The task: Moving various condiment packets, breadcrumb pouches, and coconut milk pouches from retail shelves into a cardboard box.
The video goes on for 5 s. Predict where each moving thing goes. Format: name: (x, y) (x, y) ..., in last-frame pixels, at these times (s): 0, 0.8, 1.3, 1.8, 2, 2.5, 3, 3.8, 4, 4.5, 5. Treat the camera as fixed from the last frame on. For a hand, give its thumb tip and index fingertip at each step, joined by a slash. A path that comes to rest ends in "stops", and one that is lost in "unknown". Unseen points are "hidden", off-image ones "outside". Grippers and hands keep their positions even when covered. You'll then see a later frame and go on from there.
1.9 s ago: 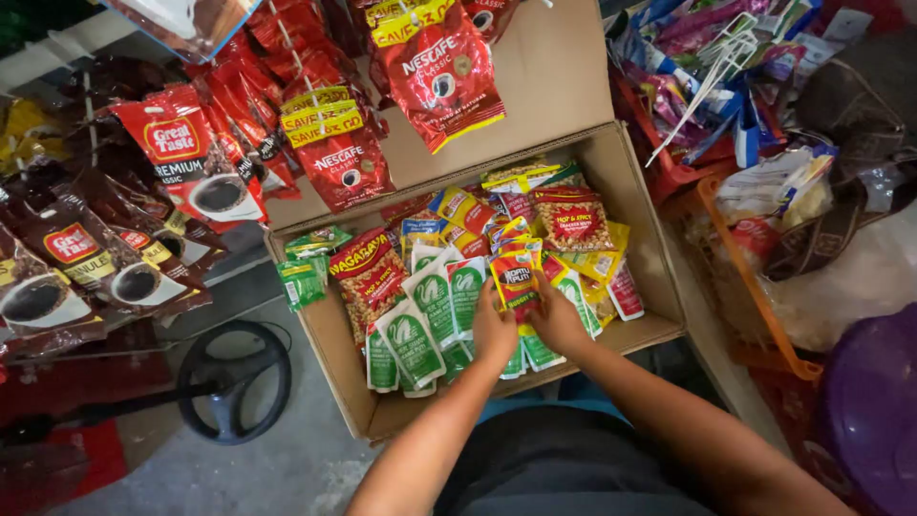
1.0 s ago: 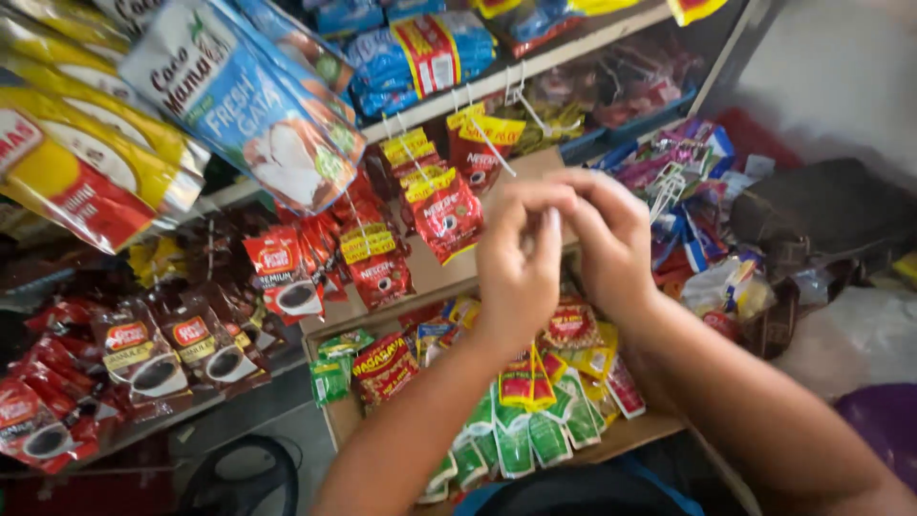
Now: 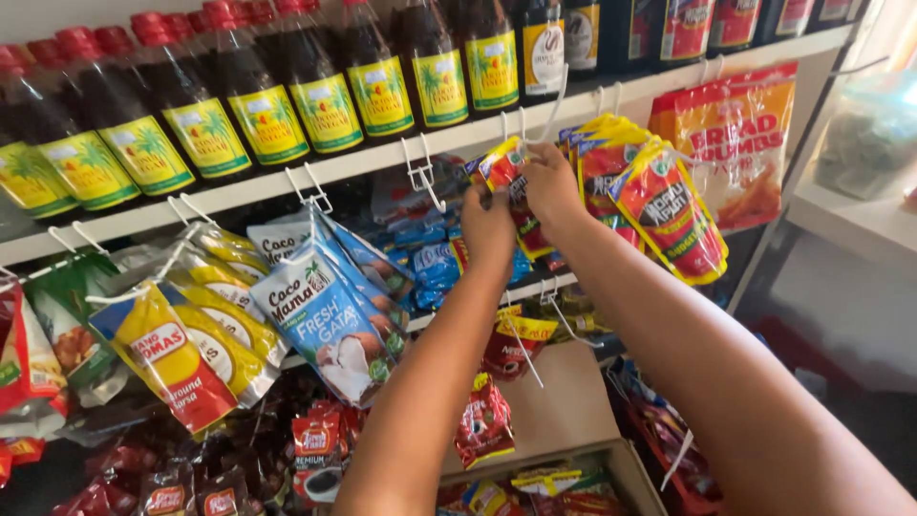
red and yellow Datu Puti soy sauce pouch: (516, 193) (530, 205) (553, 167) (581, 157) (594, 273) outside outside outside outside stops
red and yellow Datu Puti soy sauce pouch: hidden hidden hidden hidden hidden hidden hidden hidden (528, 220) (519, 168) (507, 181)
left hand: (501, 187)/(493, 184) (504, 174)/(510, 175) (518, 122)/(526, 125) (521, 102)/(529, 104) (527, 222)/(541, 222) outside/(567, 502) outside outside/(527, 512) (575, 461)/(575, 430) (533, 195)/(507, 173) (496, 180)/(471, 184)
right hand: (524, 167)/(520, 148) (548, 141)/(537, 127) (580, 61)/(564, 68) (626, 59)/(630, 44) (620, 251)/(603, 223) outside/(603, 515) outside outside (580, 427)/(571, 427) (545, 185)/(537, 166) (515, 171)/(512, 146)

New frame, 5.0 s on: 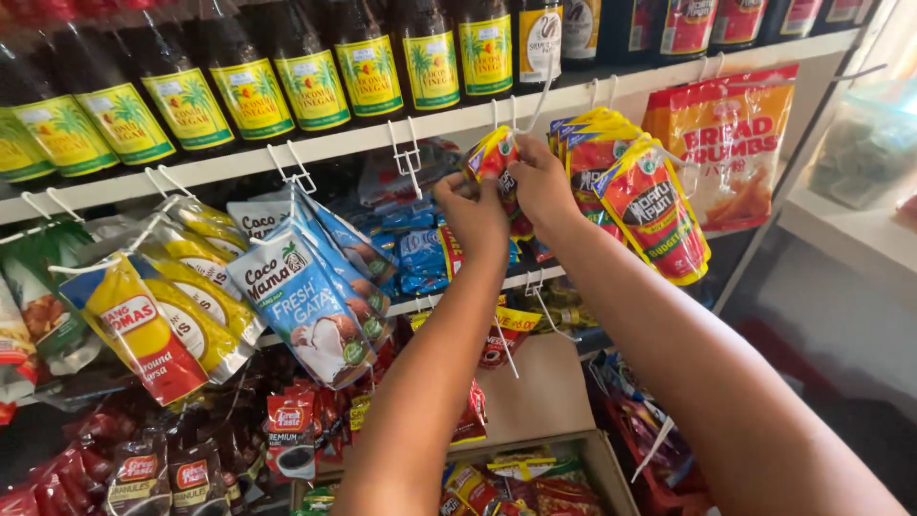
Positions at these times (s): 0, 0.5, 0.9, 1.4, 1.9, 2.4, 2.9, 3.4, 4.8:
red and yellow Datu Puti soy sauce pouch: (502, 175) (509, 197) (511, 198) (522, 168) (529, 158) (536, 349) (569, 462) outside outside
left hand: (490, 174)/(465, 175) (492, 162)/(492, 158) (487, 153)/(487, 149) (487, 117)/(488, 110) (481, 100)/(480, 88) (484, 300)/(485, 286) (549, 455)/(544, 435) outside (559, 339)/(557, 304)
right hand: (511, 165)/(509, 139) (512, 150)/(504, 130) (525, 125)/(515, 122) (542, 43)/(530, 80) (537, 50)/(530, 41) (534, 356)/(526, 317) (563, 471)/(558, 452) outside (568, 312)/(558, 302)

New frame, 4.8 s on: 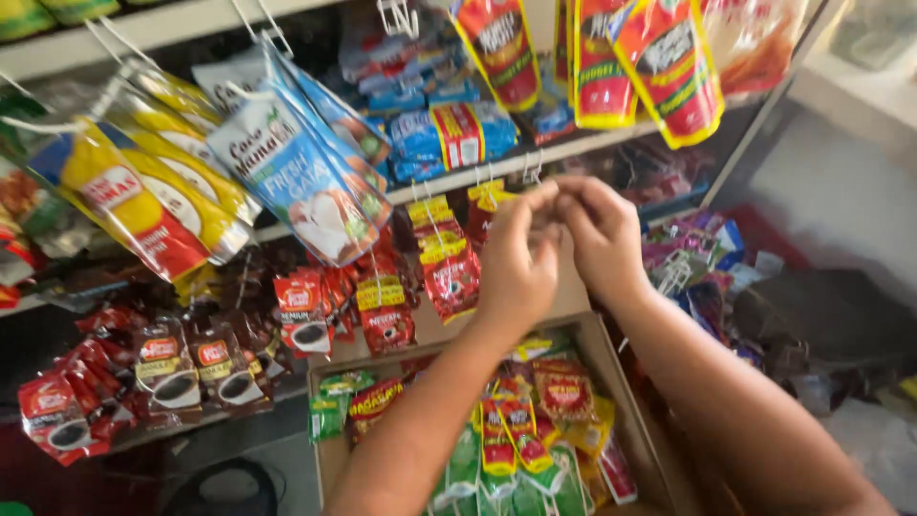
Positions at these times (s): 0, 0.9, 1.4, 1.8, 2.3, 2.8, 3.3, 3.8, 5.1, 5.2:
red and yellow Datu Puti soy sauce pouch: (500, 46) (507, 34) (509, 87) (511, 86) (516, 45) (534, 18) (538, 7) (515, 340) hidden hidden
left hand: (552, 230)/(551, 190) (493, 14)/outside outside outside outside outside outside (533, 364)/(522, 333) (515, 411)/(517, 397) (534, 372)/(537, 362)
right hand: (563, 201)/(552, 191) (504, 15)/(516, 0) (488, 13)/(485, 6) outside outside outside outside (537, 302)/(531, 305) (518, 416)/(513, 409) (537, 376)/(529, 371)

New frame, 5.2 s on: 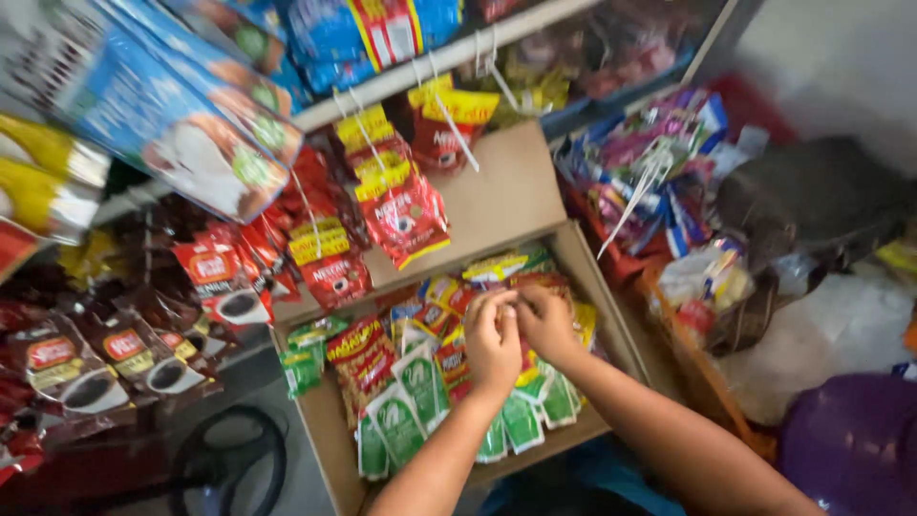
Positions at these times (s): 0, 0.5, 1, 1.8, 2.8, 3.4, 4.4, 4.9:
left hand: (509, 309)/(511, 298) outside outside outside outside outside outside outside
right hand: (514, 306)/(505, 301) outside outside outside outside outside outside outside

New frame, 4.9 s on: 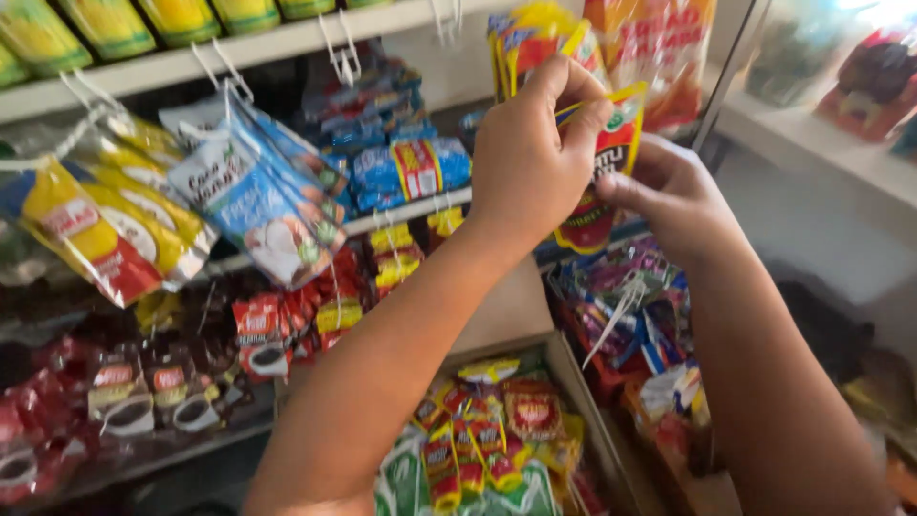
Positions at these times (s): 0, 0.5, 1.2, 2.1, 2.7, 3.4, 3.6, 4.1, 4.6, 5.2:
red and yellow Datu Puti soy sauce pouch: (599, 169) (518, 410) (453, 493) (446, 471) stops
red and yellow Datu Puti soy sauce pouch: hidden hidden hidden (619, 49) (624, 64) (619, 71) (617, 86) (565, 307) (507, 473) (492, 469)
left hand: (603, 103)/(583, 100) (523, 411)/(502, 382) (460, 509)/(433, 474) (602, 175)/(597, 148) (597, 44)/(585, 19) (603, 25)/(606, 10) (605, 41)/(608, 22) (564, 295)/(563, 276) (509, 494)/(495, 478) (489, 474)/(483, 456)
right hand: (605, 177)/(590, 156) (531, 420)/(520, 416) (468, 513)/(469, 490) (640, 163)/(627, 149) outside/(628, 3) outside/(657, 7) (672, 18)/(664, 16) (580, 337)/(562, 317) (514, 483)/(509, 479) (497, 469)/(497, 462)

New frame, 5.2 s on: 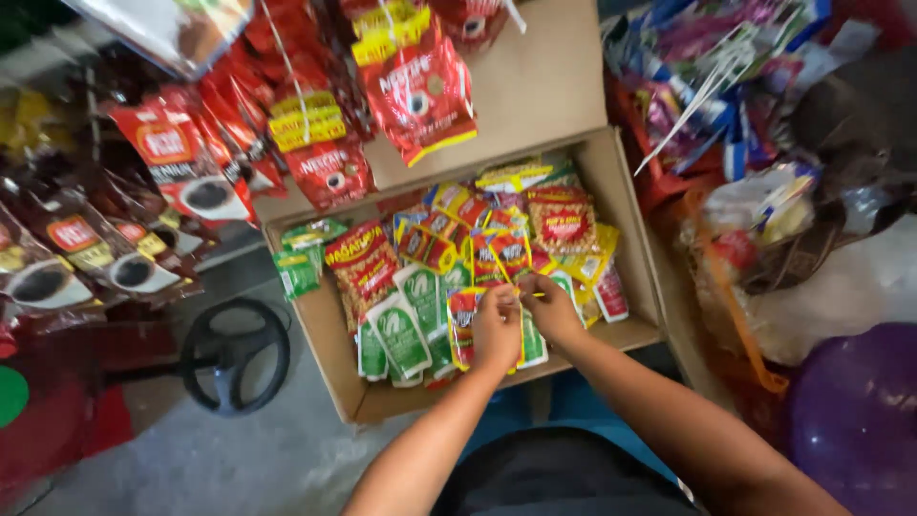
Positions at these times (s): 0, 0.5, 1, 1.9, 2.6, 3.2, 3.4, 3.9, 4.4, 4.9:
red and yellow Datu Puti soy sauce pouch: (519, 327) (492, 380) (492, 380) (492, 380) (492, 380) (492, 380) (492, 380) (492, 380) (492, 380) hidden
red and yellow Datu Puti soy sauce pouch: hidden hidden hidden hidden hidden (608, 233) (544, 280) (516, 322) (517, 343) hidden
left hand: (513, 305)/(508, 288) (659, 68)/(671, 33) outside unknown
right hand: (522, 296)/(522, 287) (675, 48)/(641, 42) unknown

